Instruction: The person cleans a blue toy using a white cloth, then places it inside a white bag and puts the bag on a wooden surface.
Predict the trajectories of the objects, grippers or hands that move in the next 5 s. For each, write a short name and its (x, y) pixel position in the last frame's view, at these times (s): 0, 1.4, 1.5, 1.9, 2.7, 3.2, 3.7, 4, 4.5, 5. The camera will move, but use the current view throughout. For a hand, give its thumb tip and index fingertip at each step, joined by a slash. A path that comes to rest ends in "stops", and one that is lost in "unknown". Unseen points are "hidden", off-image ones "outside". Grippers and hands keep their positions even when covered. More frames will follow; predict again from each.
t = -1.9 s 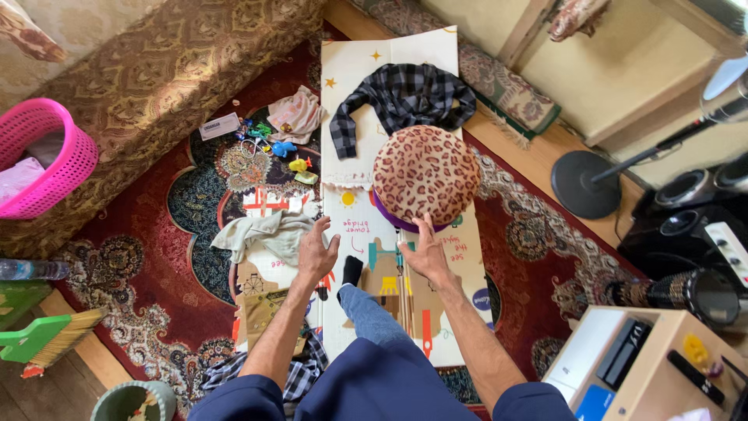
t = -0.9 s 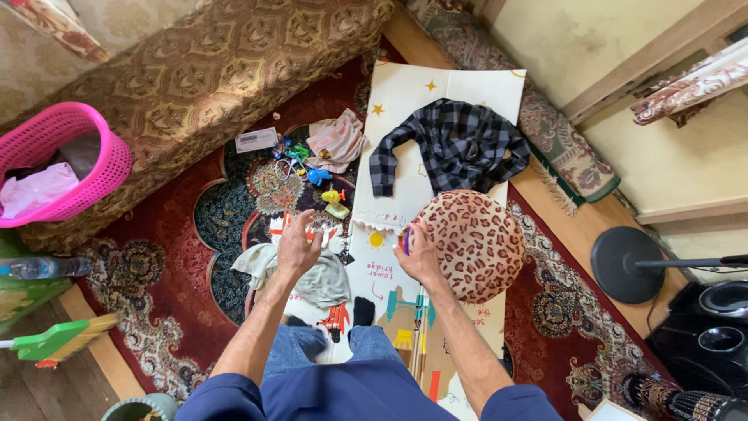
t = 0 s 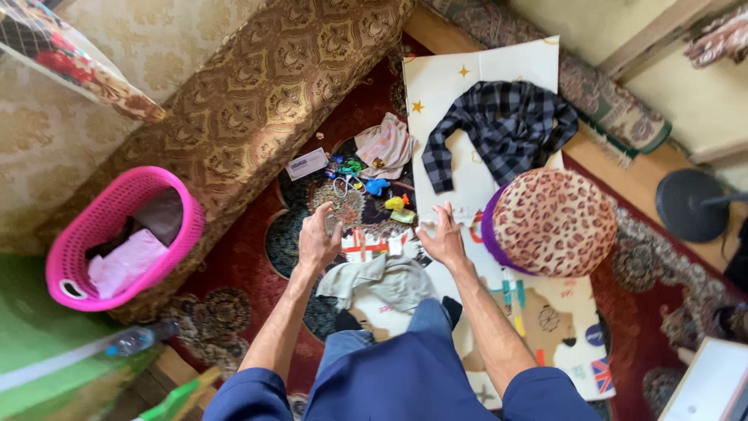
blue Stitch toy phone: (376, 186) (376, 186) (376, 186) (376, 186) (376, 186) (376, 186) (387, 185) (387, 186) (396, 186) (396, 192)
left hand: (340, 225)/(330, 204) (280, 105)/(281, 86) (283, 104)/(285, 86) (293, 112)/(299, 98) (331, 125)/(339, 116) (346, 156)/(354, 149) (358, 166)/(366, 161) (367, 172)/(383, 162) (383, 183)/(396, 177) (384, 188)/(397, 183)
right hand: (419, 231)/(436, 205) (371, 165)/(393, 153) (371, 166)/(394, 155) (368, 185)/(391, 186) (377, 185)/(395, 186) (377, 190)/(394, 190) (373, 182)/(391, 174) (377, 182)/(389, 180) (399, 171)/(393, 177) (409, 188)/(400, 194)

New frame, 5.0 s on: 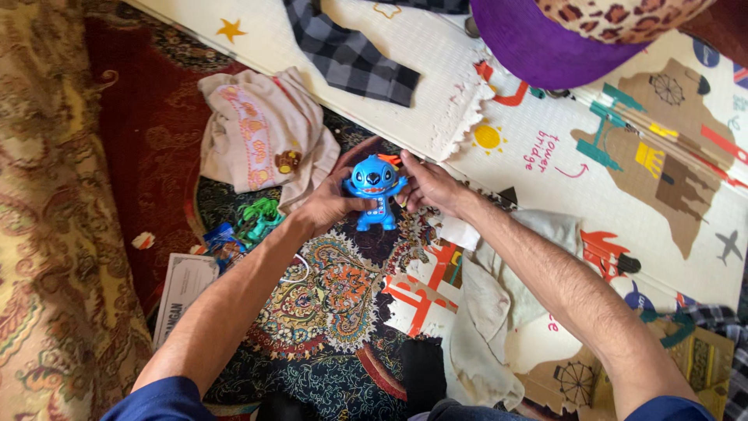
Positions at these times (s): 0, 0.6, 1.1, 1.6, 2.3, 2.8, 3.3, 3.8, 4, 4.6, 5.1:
blue Stitch toy phone: (375, 191) (398, 194) (393, 185) (369, 187) (304, 184) (305, 152) (320, 161) (302, 124) (308, 130) (303, 131) (303, 136)
small white cloth: (458, 233) (454, 236) (438, 235) (406, 131) (282, 145) (381, 93) (292, 128) (300, 182) (303, 195) (315, 140) (298, 197)
left hand: (378, 205)/(374, 173) (396, 214)/(391, 180) (393, 199)/(387, 172) (376, 192)/(373, 161) (284, 148)/(297, 126) (270, 123)/(298, 116) (287, 116)/(320, 112) (271, 109)/(316, 116) (271, 109)/(315, 115) (267, 96)/(313, 105) (265, 110)/(322, 124)
right hand: (406, 154)/(395, 183) (453, 231)/(461, 212) (439, 235)/(444, 227) (417, 126)/(411, 119) (315, 163)/(295, 135) (412, 74)/(397, 85) (323, 145)/(303, 125) (330, 197)/(306, 182) (334, 203)/(312, 191) (337, 155)/(318, 136) (329, 201)/(307, 186)

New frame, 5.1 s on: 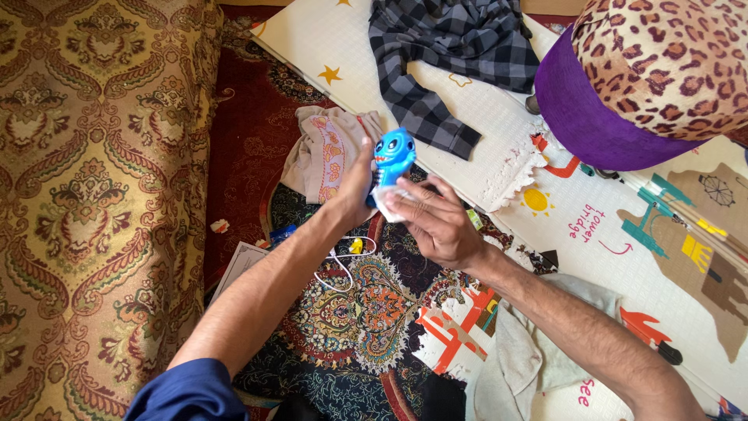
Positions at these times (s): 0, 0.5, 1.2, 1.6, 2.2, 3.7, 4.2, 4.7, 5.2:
blue Stitch toy phone: (393, 161) (395, 164) (393, 151) (381, 170) (392, 160) (392, 168) (386, 153) (378, 169) (375, 199)
small white cloth: (388, 203) (443, 146) (388, 173) (395, 172) (395, 174) (409, 156) (385, 204) (469, 148) (409, 190)
left hand: (365, 136)/(404, 157) (389, 149)/(406, 170) (371, 136)/(398, 153) (367, 143)/(399, 164) (375, 144)/(401, 163) (382, 148)/(402, 158) (371, 138)/(395, 151) (374, 151)/(383, 153) (384, 181)/(393, 166)
right hand: (405, 217)/(392, 199) (457, 143)/(448, 122) (399, 186)/(385, 167) (405, 191)/(386, 173) (401, 193)/(379, 177) (415, 180)/(405, 154) (398, 217)/(383, 197) (473, 136)/(474, 125) (426, 197)/(397, 187)

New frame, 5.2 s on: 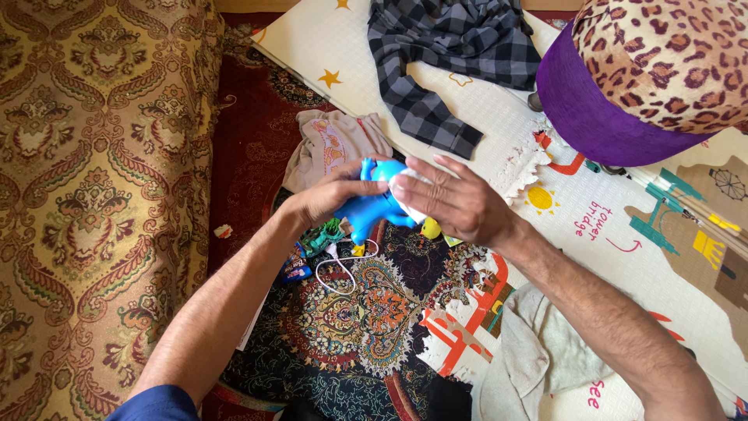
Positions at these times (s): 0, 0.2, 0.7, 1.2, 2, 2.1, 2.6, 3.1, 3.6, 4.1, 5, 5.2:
blue Stitch toy phone: (374, 203) (374, 207) (379, 221) (380, 209) (372, 157) (368, 157) (369, 156) (392, 152) (378, 139) (384, 163) (355, 167) (347, 175)
small white cloth: (407, 194) (413, 205) (398, 207) (445, 189) (391, 206) (397, 217) (445, 164) (425, 134) (401, 182) (449, 130) (442, 186) (434, 208)
left hand: (382, 185)/(392, 170) (382, 197)/(397, 178) (388, 229)/(401, 200) (378, 218)/(389, 182) (363, 148)/(360, 128) (353, 143)/(355, 124) (364, 158)/(348, 133) (383, 145)/(388, 155) (368, 135)/(372, 139) (387, 192)/(374, 151) (357, 190)/(345, 159) (352, 198)/(341, 172)
right hand: (424, 200)/(395, 191) (429, 212)/(405, 204) (423, 205)/(398, 191) (453, 188)/(442, 172) (405, 213)/(383, 198) (410, 222)/(392, 207) (459, 154)/(448, 132) (435, 147)/(429, 119) (417, 197)/(400, 183) (461, 135)/(459, 105) (443, 183)/(432, 166) (439, 199)/(432, 189)

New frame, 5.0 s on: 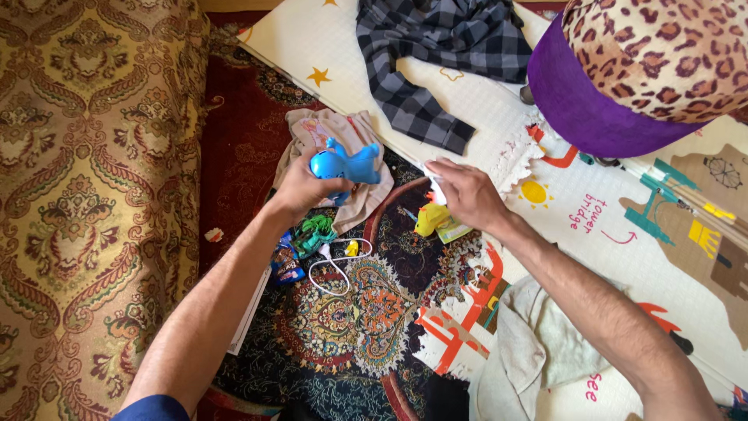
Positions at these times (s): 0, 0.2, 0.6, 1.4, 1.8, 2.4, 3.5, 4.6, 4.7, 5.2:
blue Stitch toy phone: (346, 165) (339, 173) (345, 174) (383, 176) (389, 157) (390, 65) hidden hidden hidden hidden
small white cloth: (436, 185) (428, 206) (421, 256) (342, 291) stops
left hand: (350, 189)/(336, 157) (345, 197)/(332, 170) (350, 196)/(338, 166) (385, 184)/(374, 165) (393, 154)/(381, 149) (401, 53)/(380, 64) unknown
right hand: (437, 179)/(426, 162) (433, 195)/(426, 185) (421, 247)/(419, 240) (405, 156)/(393, 164) (408, 140)/(409, 159) (426, 38)/(417, 69) unknown

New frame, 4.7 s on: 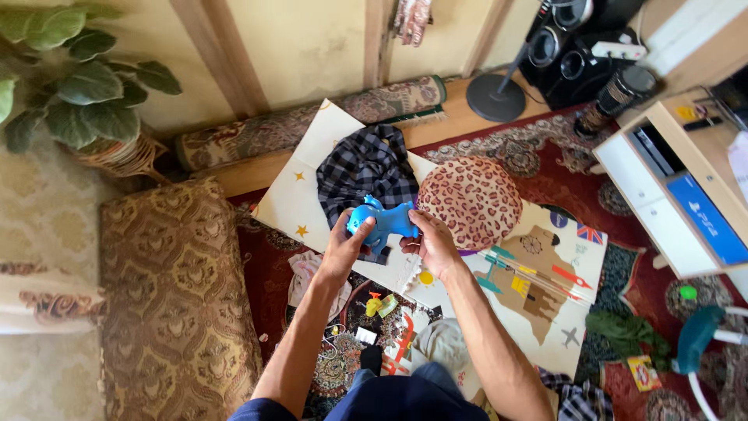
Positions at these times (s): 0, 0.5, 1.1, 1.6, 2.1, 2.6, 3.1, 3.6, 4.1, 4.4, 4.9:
blue Stitch toy phone: (382, 222) (404, 213) (532, 193) (630, 174) (687, 143) (742, 118) outside outside outside outside outside
left hand: (372, 219)/(367, 217) (393, 208)/(387, 206) (531, 188)/(513, 183) (635, 167)/(612, 166) (702, 147)/(681, 125) (747, 113)/(729, 102) outside/(744, 106) outside outside outside outside
right hand: (414, 213)/(407, 216) (435, 206)/(427, 212) (562, 190)/(548, 196) (662, 169)/(648, 175) (710, 143)/(690, 149) outside/(747, 124) outside outside outside outside outside

